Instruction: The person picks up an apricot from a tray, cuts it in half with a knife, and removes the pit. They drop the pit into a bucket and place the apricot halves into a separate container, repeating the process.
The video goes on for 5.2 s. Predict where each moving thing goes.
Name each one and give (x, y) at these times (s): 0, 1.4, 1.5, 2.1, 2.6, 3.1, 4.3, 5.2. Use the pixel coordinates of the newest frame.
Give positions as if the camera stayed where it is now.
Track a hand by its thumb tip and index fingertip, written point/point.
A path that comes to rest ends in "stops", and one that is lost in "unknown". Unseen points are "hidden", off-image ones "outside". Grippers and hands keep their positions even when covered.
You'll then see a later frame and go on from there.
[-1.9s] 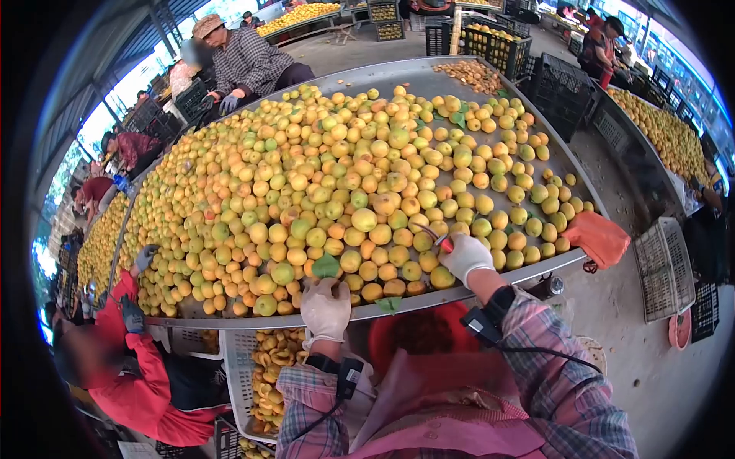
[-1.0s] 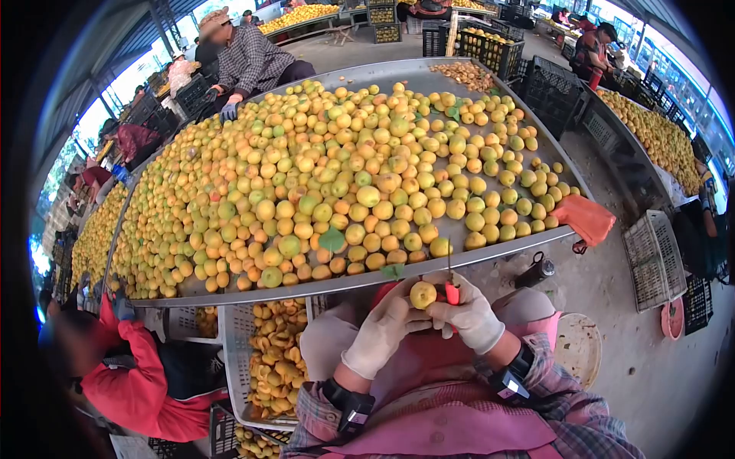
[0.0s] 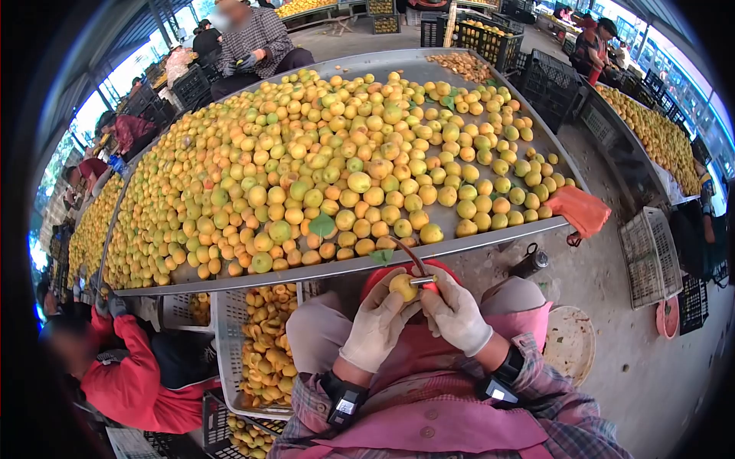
red-handled curved knife: (424, 280) (420, 282) (422, 283) (430, 269) (437, 278) (426, 288) (435, 296) (435, 294)
yellow apricot: (403, 288) (400, 279) (397, 279) (405, 288) (413, 289) (399, 279) (414, 277) (411, 275)
left hand: (395, 292)/(404, 272) (408, 289)/(397, 265) (406, 291)/(394, 266) (413, 300)/(403, 274) (420, 306)/(411, 274) (393, 287)/(396, 264) (421, 286)/(418, 268) (421, 289)/(411, 265)
right hand: (425, 295)/(417, 274) (430, 278)/(419, 295) (435, 278)/(420, 290) (420, 275)/(418, 282) (430, 295)/(418, 286) (431, 299)/(422, 278) (431, 306)/(435, 267) (429, 305)/(433, 266)

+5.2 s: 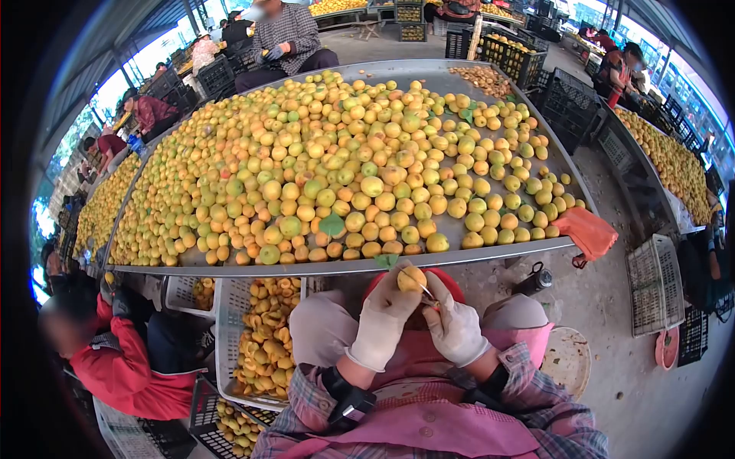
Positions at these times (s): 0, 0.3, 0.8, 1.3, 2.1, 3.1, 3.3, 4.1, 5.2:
red-handled curved knife: (433, 301) (434, 303) (433, 305) hidden hidden (437, 341) (433, 335) (435, 337) (459, 322)
yellow apricot: (411, 280) (414, 286) (414, 288) (421, 307) (418, 332) (422, 325) (418, 321) (422, 322) (404, 322)
left hand: (419, 294)/(413, 270) (420, 295)/(414, 273) (426, 301)/(412, 278) (435, 316)/(418, 300) (432, 338)/(424, 326) (427, 340)/(426, 319) (418, 329)/(418, 309) (420, 333)/(420, 311) (402, 328)/(410, 305)
right hand: (427, 311)/(433, 273) (429, 313)/(434, 275) (424, 313)/(430, 278) (419, 328)/(414, 287) (421, 360)/(408, 319) (419, 353)/(413, 307) (413, 345)/(418, 296) (411, 347)/(412, 299) (447, 325)/(426, 327)

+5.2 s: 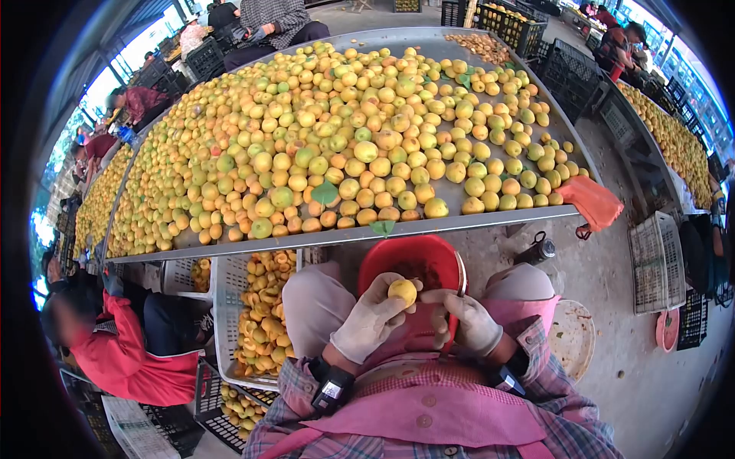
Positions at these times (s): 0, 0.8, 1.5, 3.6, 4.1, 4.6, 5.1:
red-handled curved knife: (461, 293) (500, 261) (493, 241) (481, 259) (423, 270) (362, 252) (264, 317)
yellow apricot: (402, 293) (418, 312) (421, 318) (408, 291) (382, 275) (287, 303) (256, 334)
left hand: (400, 299)/(408, 274) (424, 306)/(433, 306) (434, 319)/(434, 304) (422, 296)/(414, 279) (369, 268)/(390, 259) (265, 308)/(286, 281) (273, 345)/(251, 311)
right hand: (448, 295)/(426, 298) (466, 249)/(458, 267) (488, 222)/(465, 244) (463, 244)/(449, 258) (402, 275)/(403, 267) (341, 266)/(345, 259) (252, 329)/(257, 319)

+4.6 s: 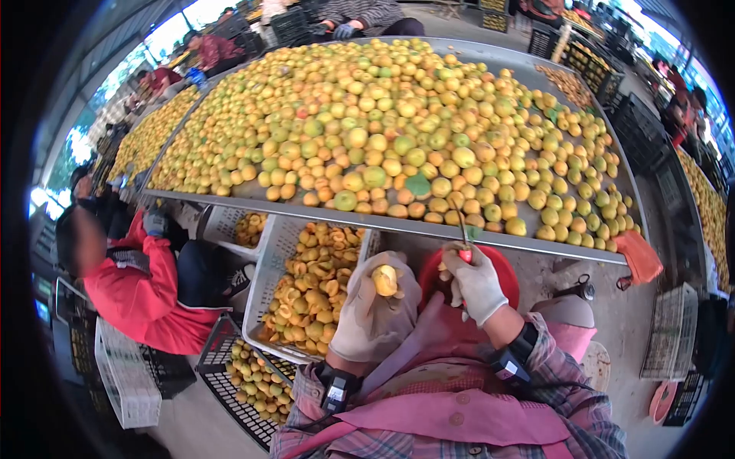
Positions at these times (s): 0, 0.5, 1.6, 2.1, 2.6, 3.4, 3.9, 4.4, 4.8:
red-handled curved knife: (464, 249) (362, 288) (498, 278) (430, 256) (448, 263) (598, 284) (544, 275) (565, 263) (560, 267)
yellow apricot: (385, 280) (344, 305) (453, 271) (347, 289) (350, 273) (500, 301) (494, 314) (501, 323) (504, 333)
left hand: (363, 279)/(385, 258) (360, 319)/(342, 279) (454, 275)/(448, 250) (358, 305)/(359, 285) (361, 279)/(363, 259) (521, 319)/(518, 307) (513, 329)/(512, 322) (513, 345)/(513, 335) (510, 357)/(518, 331)
right hand: (444, 256)/(443, 251) (348, 298)/(347, 289) (482, 279)/(472, 261) (410, 265)/(411, 251) (428, 253)/(420, 266) (594, 266)/(569, 297) (509, 293)/(519, 290) (566, 245)/(552, 282) (560, 247)/(553, 283)

